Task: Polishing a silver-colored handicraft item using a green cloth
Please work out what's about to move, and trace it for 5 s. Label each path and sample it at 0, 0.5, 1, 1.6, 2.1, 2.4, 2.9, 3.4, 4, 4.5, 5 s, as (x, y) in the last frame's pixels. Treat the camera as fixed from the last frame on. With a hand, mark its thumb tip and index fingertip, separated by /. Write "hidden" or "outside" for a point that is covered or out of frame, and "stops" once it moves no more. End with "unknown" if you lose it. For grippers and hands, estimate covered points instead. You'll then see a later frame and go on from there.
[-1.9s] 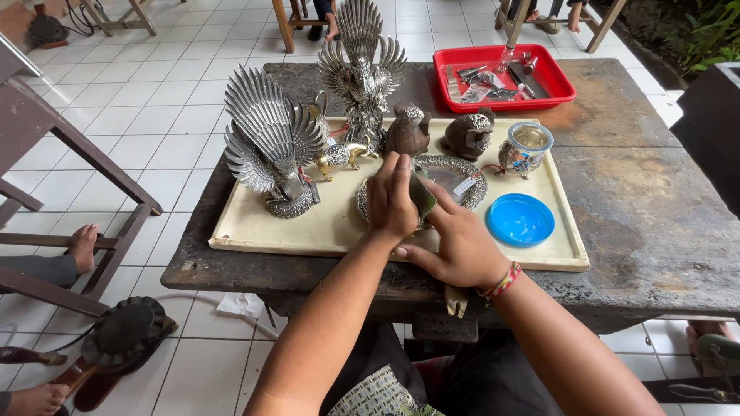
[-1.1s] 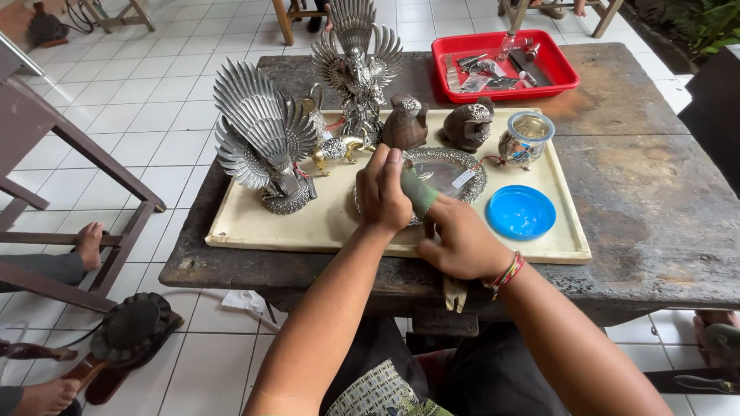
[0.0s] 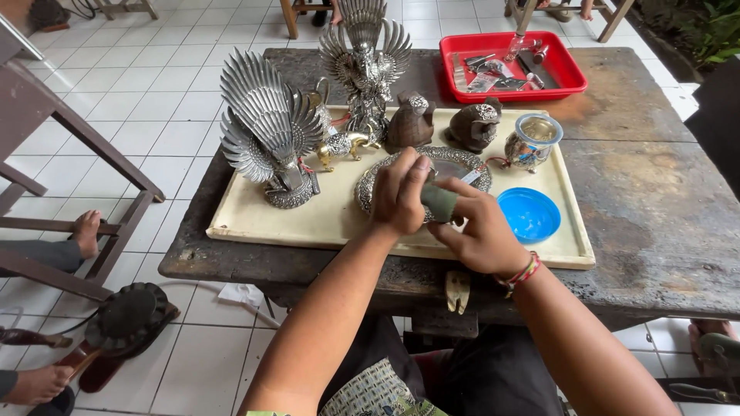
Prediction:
green polishing cloth: (438, 201) (466, 183) (497, 161) (428, 190) (440, 193) (433, 204) (451, 204) (439, 185) (429, 194) (441, 200) (494, 172)
left hand: (424, 159)/(424, 180) (428, 141)/(436, 176) (423, 149)/(438, 178) (418, 144)/(433, 175) (423, 153)/(421, 177) (425, 153)/(420, 174) (433, 168)/(430, 174) (421, 159)/(421, 166) (411, 149)/(419, 170) (419, 158)/(425, 183) (412, 154)/(439, 170)
right hand: (433, 223)/(434, 221) (460, 183)/(462, 192) (490, 169)/(488, 172) (429, 216)/(427, 200) (428, 227)/(453, 224) (432, 222)/(433, 206) (447, 229)/(448, 230) (437, 236)/(423, 208) (426, 226)/(431, 207) (448, 221)/(446, 214) (479, 179)/(478, 177)

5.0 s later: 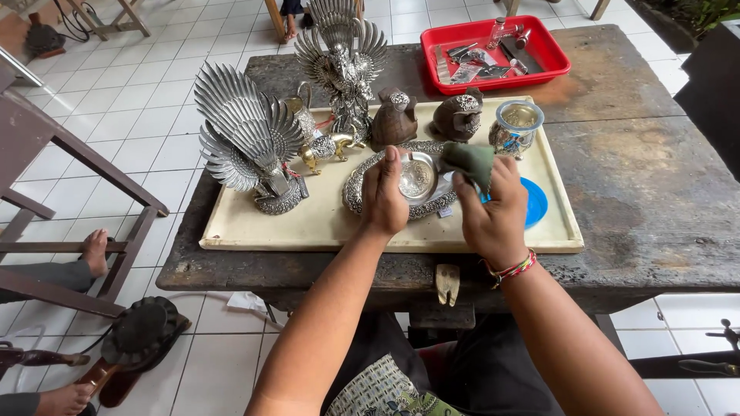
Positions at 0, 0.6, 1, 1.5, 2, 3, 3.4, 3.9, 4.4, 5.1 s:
green polishing cloth: (469, 163) (426, 207) (445, 208) (458, 202) (435, 205) (423, 208) (430, 205) (449, 202) (430, 208) (437, 202)
small round silver bowl: (416, 178) (406, 175) (423, 189) (423, 201) (418, 207) (408, 190) (415, 185) (430, 202) (414, 189) (418, 198)
left hand: (390, 152)/(419, 166) (376, 145)/(401, 160) (407, 157)/(427, 177) (416, 160)/(418, 200) (423, 164)/(427, 199) (395, 154)/(398, 187) (399, 156)/(408, 186) (420, 166)/(426, 198) (397, 158)/(405, 186) (411, 162)/(416, 193)
right hand: (456, 172)/(455, 169) (457, 182)/(429, 175) (450, 182)/(457, 163) (448, 181)/(454, 187) (439, 181)/(453, 175) (433, 186)/(442, 187) (441, 178)/(447, 184) (449, 175)/(448, 184) (441, 181)/(441, 189) (446, 178)/(445, 190)

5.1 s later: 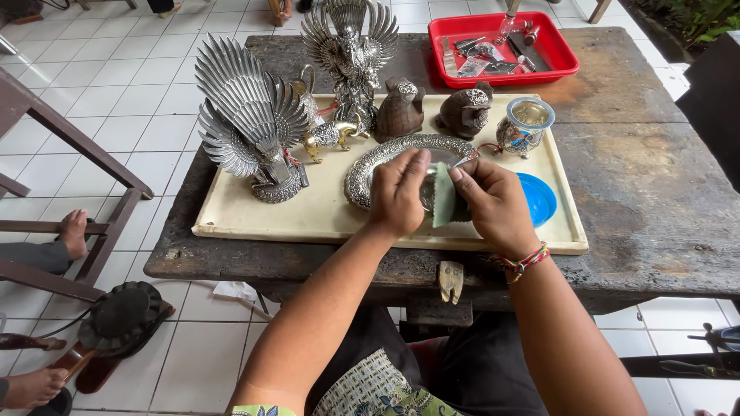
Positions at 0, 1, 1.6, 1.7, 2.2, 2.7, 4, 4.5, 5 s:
green polishing cloth: (444, 195) (449, 195) (461, 190) (458, 187) (456, 198) (458, 200) (454, 211) (465, 208) (468, 211)
small round silver bowl: (428, 191) (431, 192) (445, 198) (442, 195) (441, 193) (442, 192) (439, 191) (443, 198) (445, 201)
left hand: (423, 153)/(426, 185) (422, 151)/(422, 186) (436, 155)/(433, 191) (432, 154)/(430, 188) (429, 152)/(428, 187) (428, 153)/(425, 186) (428, 151)/(425, 187) (433, 157)/(425, 192) (440, 161)/(430, 195)
right hand: (455, 171)/(453, 183) (455, 177)/(448, 185) (467, 167)/(473, 157) (461, 166)/(474, 161) (459, 180)/(452, 174) (463, 177)/(455, 176) (461, 179)/(466, 161) stops

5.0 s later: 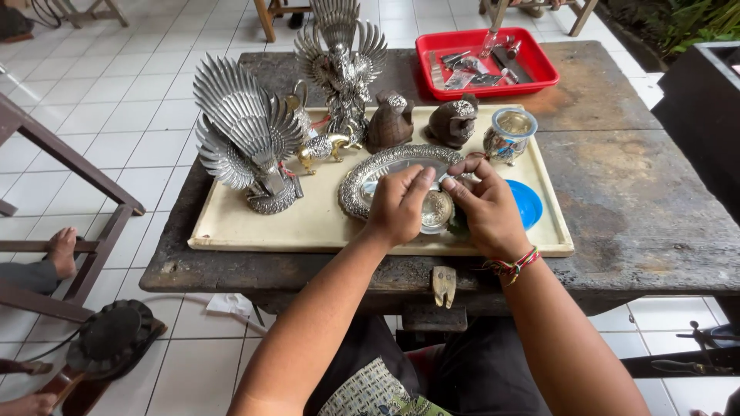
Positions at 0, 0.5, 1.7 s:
small round silver bowl: (436, 208) (434, 204) (442, 183)
left hand: (430, 170)/(422, 203) (427, 163)/(420, 198) (459, 210)/(436, 151)

